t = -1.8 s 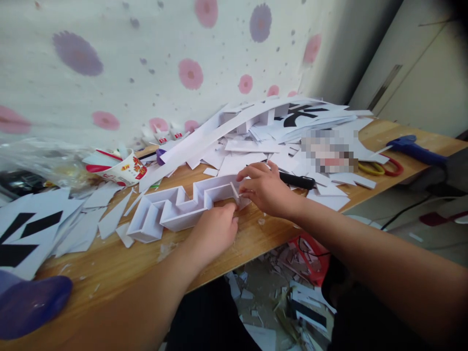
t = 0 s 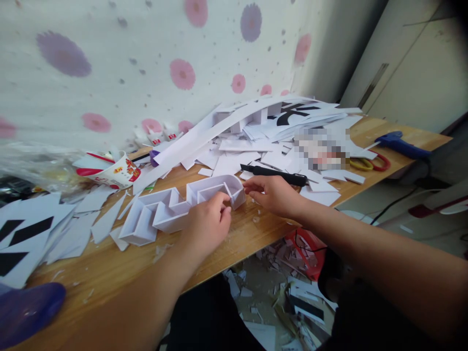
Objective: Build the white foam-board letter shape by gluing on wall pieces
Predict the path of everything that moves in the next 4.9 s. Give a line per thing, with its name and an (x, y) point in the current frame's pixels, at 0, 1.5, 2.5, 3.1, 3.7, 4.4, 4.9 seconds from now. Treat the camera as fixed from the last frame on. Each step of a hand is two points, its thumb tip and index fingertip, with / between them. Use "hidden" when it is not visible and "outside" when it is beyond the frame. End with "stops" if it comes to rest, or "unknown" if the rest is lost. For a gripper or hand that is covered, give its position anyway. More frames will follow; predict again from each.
left hand: (226, 208)/(230, 201) (223, 215)/(239, 191) (220, 216)/(240, 192) (220, 216)/(238, 191) (219, 216)/(240, 191) (220, 214)/(231, 195) (221, 215)/(231, 198)
right hand: (252, 192)/(240, 190) (250, 193)/(238, 197) (250, 193)/(234, 185) (250, 192)/(234, 186) (250, 192)/(234, 185) (240, 193)/(233, 193) (238, 191)/(236, 197)

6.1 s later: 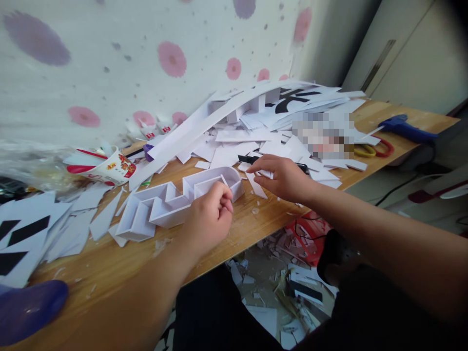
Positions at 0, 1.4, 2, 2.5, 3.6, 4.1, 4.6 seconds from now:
left hand: (221, 209)/(231, 201) (224, 209)/(237, 184) (219, 205)/(226, 182) (221, 205)/(225, 184) (221, 205)/(237, 183) stops
right hand: (255, 177)/(246, 175) (253, 184)/(233, 180) (251, 185)/(237, 172) (250, 187)/(238, 171) stops

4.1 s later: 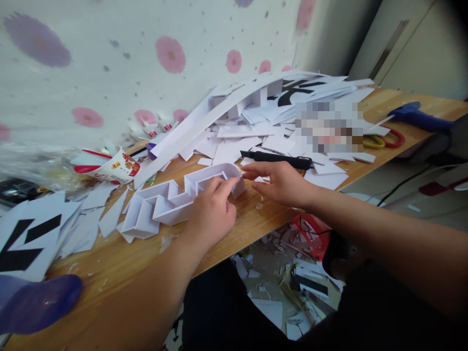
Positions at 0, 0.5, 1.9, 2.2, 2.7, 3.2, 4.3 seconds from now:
small thin white foam strip: hidden hidden (274, 181) (269, 180) (252, 183) (245, 176) hidden
right hand: (253, 183)/(239, 169) (253, 184)/(239, 169) (279, 173)/(271, 178) (274, 180)/(276, 184) (260, 181)/(254, 184) (252, 174)/(245, 178) (255, 185)/(255, 189)

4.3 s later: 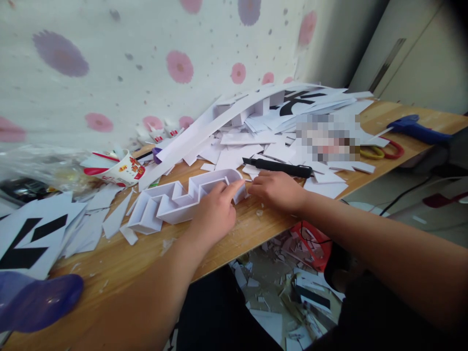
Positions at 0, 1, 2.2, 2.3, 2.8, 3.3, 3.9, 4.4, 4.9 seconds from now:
small thin white foam strip: hidden hidden hidden hidden (267, 181) (264, 179) (253, 202) (252, 204) (266, 186)
left hand: (226, 204)/(244, 179) (225, 202)/(243, 180) (225, 204)/(244, 180) (226, 204)/(244, 180) (226, 205)/(244, 180) (225, 199)/(233, 186) (256, 220)/(251, 192) (254, 215)/(244, 211) (238, 199)/(231, 209)
right hand: (256, 191)/(256, 195) (248, 192)/(240, 196) (256, 195)/(256, 200) (258, 194)/(257, 200) (272, 178)/(268, 179) (269, 182)/(268, 180) (260, 201)/(263, 200) (260, 204)/(260, 207) (271, 187)/(270, 187)

